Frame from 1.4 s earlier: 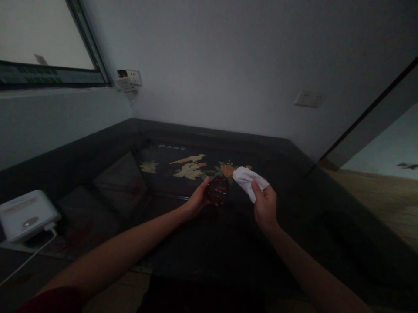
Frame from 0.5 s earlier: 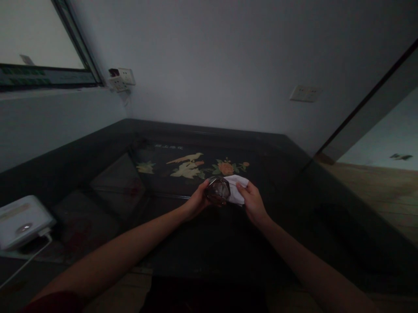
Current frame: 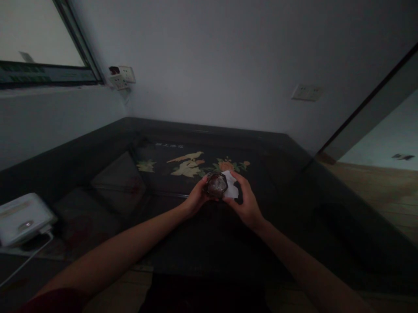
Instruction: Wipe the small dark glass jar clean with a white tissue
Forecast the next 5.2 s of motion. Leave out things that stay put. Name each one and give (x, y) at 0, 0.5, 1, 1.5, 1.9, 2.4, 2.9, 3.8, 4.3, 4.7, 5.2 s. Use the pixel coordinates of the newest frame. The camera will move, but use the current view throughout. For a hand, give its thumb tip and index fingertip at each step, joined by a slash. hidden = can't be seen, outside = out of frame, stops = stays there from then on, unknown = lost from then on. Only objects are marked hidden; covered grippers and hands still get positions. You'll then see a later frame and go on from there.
small dark glass jar: (217, 186) (223, 196) (234, 185) (235, 183) (235, 182) (234, 183) (233, 184) (226, 185) (228, 173) (228, 186) (224, 185)
white tissue: (231, 185) (225, 189) (220, 192) (215, 183) (213, 179) (210, 181) (206, 181) (215, 184) (219, 174) (221, 188) (216, 186)
left hand: (209, 176)/(219, 178) (217, 186)/(225, 186) (217, 188)/(223, 183) (212, 182)/(211, 178) (207, 183)/(212, 173) (210, 182)/(207, 179) (203, 175)/(203, 171) (214, 182)/(220, 172) (221, 173)/(223, 160) (224, 185)/(228, 174) (215, 172)/(222, 171)
right hand: (224, 197)/(231, 172) (213, 214)/(222, 175) (226, 195)/(238, 172) (230, 189)/(238, 172) (231, 188)/(237, 173) (231, 188)/(238, 173) (230, 190)/(236, 173) (224, 190)/(228, 178) (227, 174)/(232, 168) (233, 177)/(224, 175) (231, 176)/(224, 175)

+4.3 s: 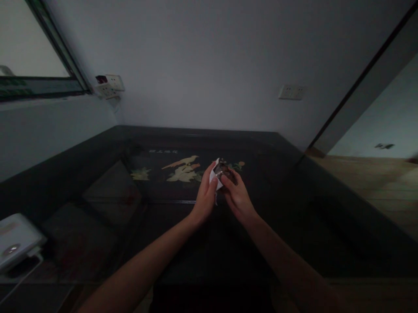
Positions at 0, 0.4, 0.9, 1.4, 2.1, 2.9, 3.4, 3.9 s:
small dark glass jar: (224, 175) (224, 188) (221, 187) (221, 185) (221, 188) (221, 188) stops
white tissue: (215, 177) (218, 191) (213, 189) (217, 189) (221, 193) (221, 193) (209, 190) (216, 190)
left hand: (217, 176)/(218, 163) (220, 187)/(223, 176) (211, 175)/(218, 173) (214, 179)/(221, 173) (220, 184)/(225, 176) (219, 184)/(224, 177) (208, 173)/(218, 177) (211, 179)/(218, 171)
right hand: (223, 176)/(227, 169) (229, 179)/(220, 177) (227, 177)/(221, 177) (222, 182)/(218, 181) stops

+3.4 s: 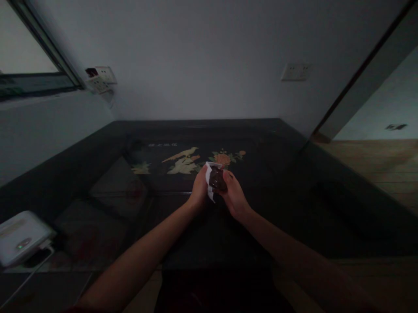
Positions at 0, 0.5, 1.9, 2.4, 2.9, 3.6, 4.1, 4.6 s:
white tissue: (210, 181) (216, 180) (221, 183) (210, 183) (221, 183) (209, 181) stops
left hand: (207, 164)/(218, 167) (210, 169)/(218, 161) (218, 173)/(227, 166) (207, 163)/(220, 163) (217, 172)/(225, 164) (208, 164)/(217, 163) (208, 164)/(218, 166) (208, 165)/(217, 168)

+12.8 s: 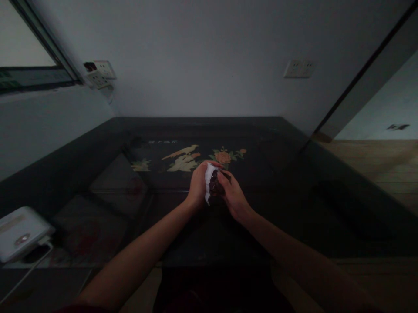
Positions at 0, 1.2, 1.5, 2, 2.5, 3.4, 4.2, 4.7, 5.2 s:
white tissue: (209, 178) (212, 179) (220, 182) (208, 177) (209, 178) (209, 179) (209, 178) (209, 177) (214, 181)
left hand: (208, 163)/(217, 167) (212, 164)/(219, 168) (218, 170)/(226, 173) (208, 162)/(216, 165) (208, 163)/(217, 166) (211, 165)/(218, 167) (212, 165)/(219, 168) (209, 164)/(216, 166) (213, 166)/(221, 170)

